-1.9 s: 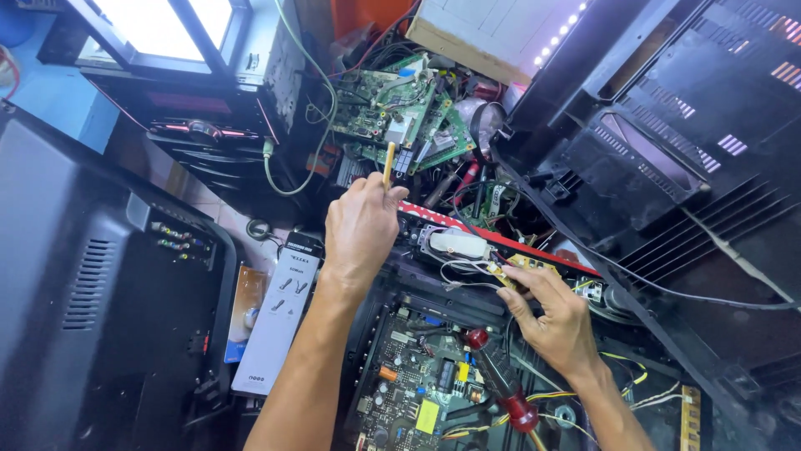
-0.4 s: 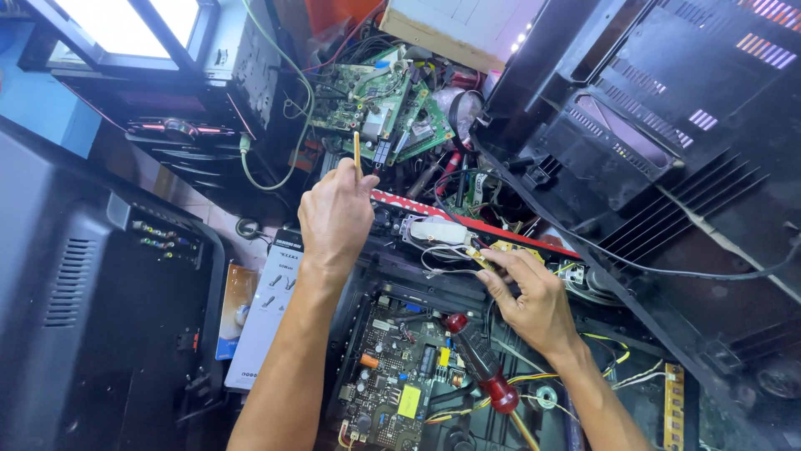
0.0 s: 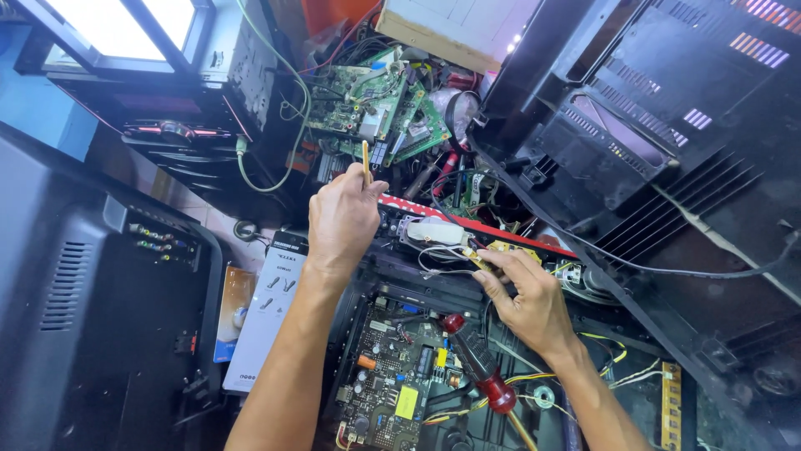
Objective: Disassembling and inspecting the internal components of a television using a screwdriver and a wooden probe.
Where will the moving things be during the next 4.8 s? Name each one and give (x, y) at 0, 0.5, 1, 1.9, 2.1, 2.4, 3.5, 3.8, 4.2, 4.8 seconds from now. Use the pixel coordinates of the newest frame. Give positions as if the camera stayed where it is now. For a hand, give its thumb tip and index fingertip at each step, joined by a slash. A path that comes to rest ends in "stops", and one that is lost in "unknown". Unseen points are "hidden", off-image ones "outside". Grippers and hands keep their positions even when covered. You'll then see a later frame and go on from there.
wooden-handled brush: (367, 175) (350, 163) (327, 216) (330, 221) (336, 221) (340, 220) (339, 223) (339, 224) (338, 225) (345, 208)
left hand: (383, 179)/(369, 188) (364, 161)/(357, 173) (352, 218)/(358, 219) (357, 228)/(358, 210) (364, 228)/(370, 218) (365, 229)/(371, 215) (362, 233)/(369, 216) (365, 233)/(372, 214) (368, 231)/(372, 217) (364, 214)/(365, 211)

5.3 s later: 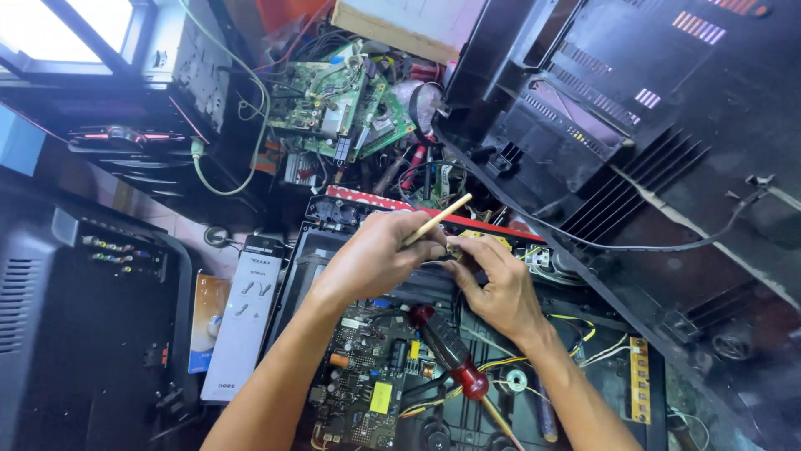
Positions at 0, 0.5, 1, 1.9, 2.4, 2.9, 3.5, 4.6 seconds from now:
wooden-handled brush: (416, 236) (421, 234) (383, 209) (427, 228) (419, 224) (411, 222) (420, 223) (406, 214)
small black plastic piece: (454, 252) (459, 249) (463, 247) (474, 253) (468, 246) stops
left hand: (440, 245)/(442, 249) (441, 244)/(441, 248) (396, 209)/(418, 193) (468, 243)/(447, 238) (454, 231)/(439, 231) (452, 223)/(436, 228) (457, 226)/(444, 234) (437, 213)/(432, 222)
right hand: (447, 259)/(446, 240) (449, 259)/(448, 245) (457, 250)/(463, 240) (461, 250)/(462, 244) (458, 253)/(463, 246) (460, 252)/(461, 244) (461, 251)/(460, 242) (466, 249)/(465, 231)

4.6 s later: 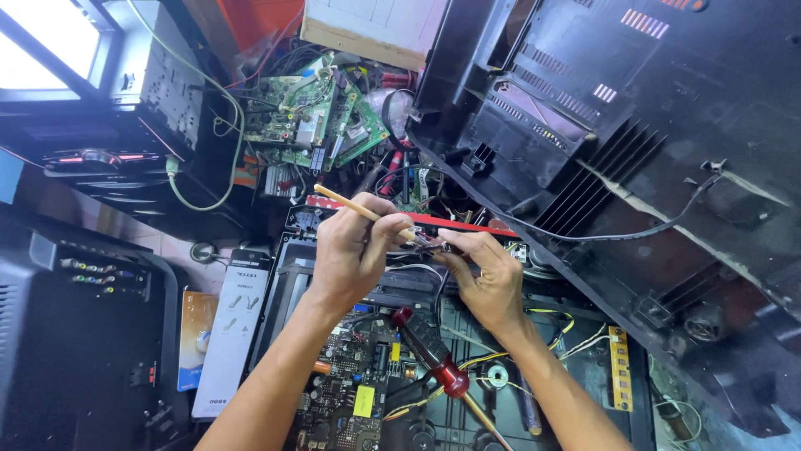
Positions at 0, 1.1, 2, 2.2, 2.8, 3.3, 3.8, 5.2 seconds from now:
wooden-handled brush: (376, 218) (369, 218) (363, 214) (365, 216) (388, 223) (381, 216) (333, 206) (300, 186)
left hand: (405, 214)/(402, 224) (395, 214)/(400, 230) (385, 201)/(393, 217) (385, 206)/(395, 218) (419, 223)/(415, 223) (415, 215)/(414, 228) (363, 199)/(361, 203) (320, 173)/(310, 194)
right hand: (440, 249)/(438, 231) (435, 250)/(433, 242) (445, 249)/(448, 236) (443, 247)/(446, 226) (437, 260)/(450, 217) (428, 273)/(437, 226) (435, 267)/(447, 223) (438, 263)/(448, 220)

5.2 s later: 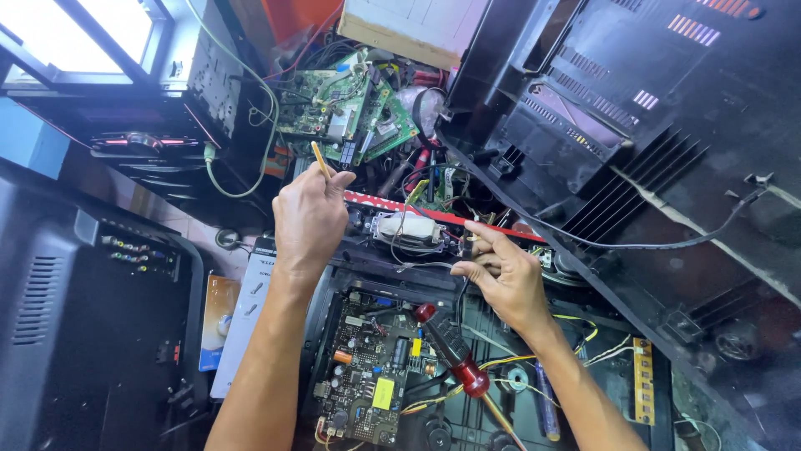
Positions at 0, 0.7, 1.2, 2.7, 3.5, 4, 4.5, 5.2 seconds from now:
left hand: (349, 168)/(337, 188) (334, 161)/(320, 182) (330, 169)/(325, 190) (346, 170)/(336, 185) (352, 173)/(338, 184) (334, 168)/(326, 177) (342, 168)/(331, 183) (360, 170)/(347, 190)

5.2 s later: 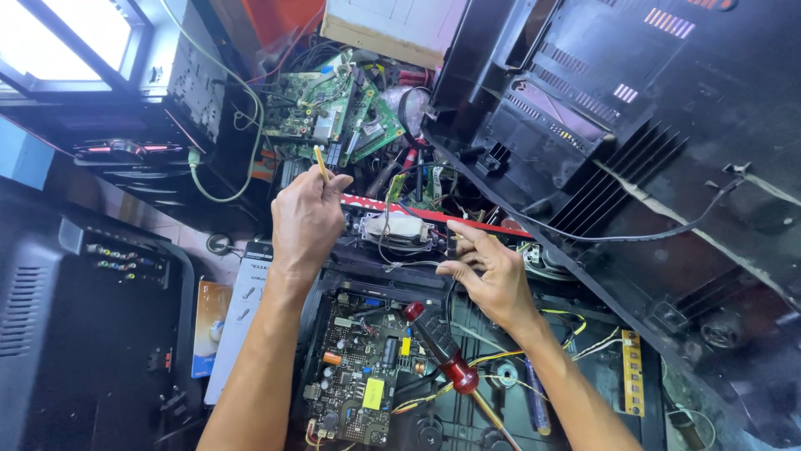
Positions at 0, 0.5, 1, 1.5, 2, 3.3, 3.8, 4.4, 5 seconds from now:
wooden-handled brush: (328, 183) (323, 179) (321, 183) (321, 185) (319, 187) (430, 272) (445, 292) (450, 306) (450, 306)
small yellow-green circuit board with wires: (397, 188) (397, 188) (397, 188) (397, 188) (397, 188) (397, 188) (397, 188) (397, 188) (441, 255)
left hand: (347, 172)/(335, 192) (343, 173)/(330, 195) (339, 177)/(330, 196) (338, 180)/(328, 201) (327, 165)/(325, 188) (439, 267)/(434, 270) (429, 270)/(427, 258) (397, 214)/(390, 181) (429, 248)/(443, 236)
right hand: (443, 265)/(451, 222) (444, 263)/(452, 222) (445, 264)/(453, 221) (443, 264)/(451, 222) (444, 265)/(452, 223) (454, 248)/(464, 210) (453, 251)/(462, 213) (454, 251)/(460, 213) (459, 247)/(457, 214)

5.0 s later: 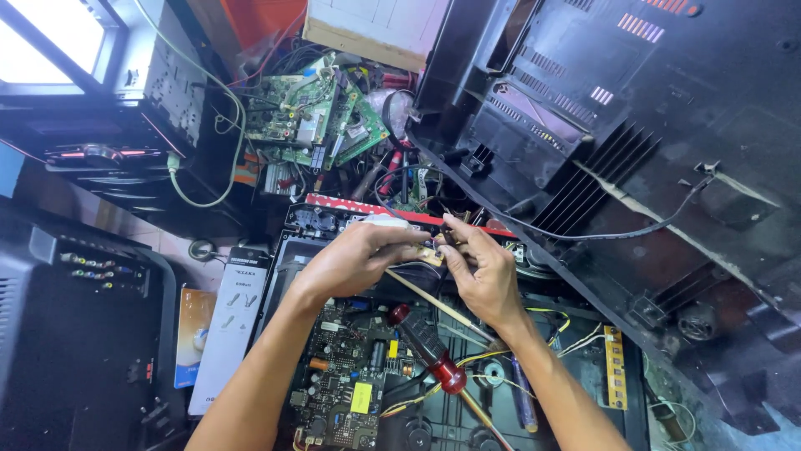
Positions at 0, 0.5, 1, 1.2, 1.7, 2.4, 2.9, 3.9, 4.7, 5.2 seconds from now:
small black plastic piece: (448, 238) (455, 230) (464, 231) (460, 233) (448, 244) (438, 238) (438, 236) (444, 237) (441, 247) (442, 251)
right hand: (446, 247)/(444, 214) (458, 241)/(458, 208) (467, 238)/(458, 207) (461, 239)/(449, 213) (439, 245)/(438, 226) (439, 245)/(440, 230) (433, 249)/(431, 236) (438, 251)/(439, 215) (422, 268)/(436, 226) (422, 266)/(437, 238)

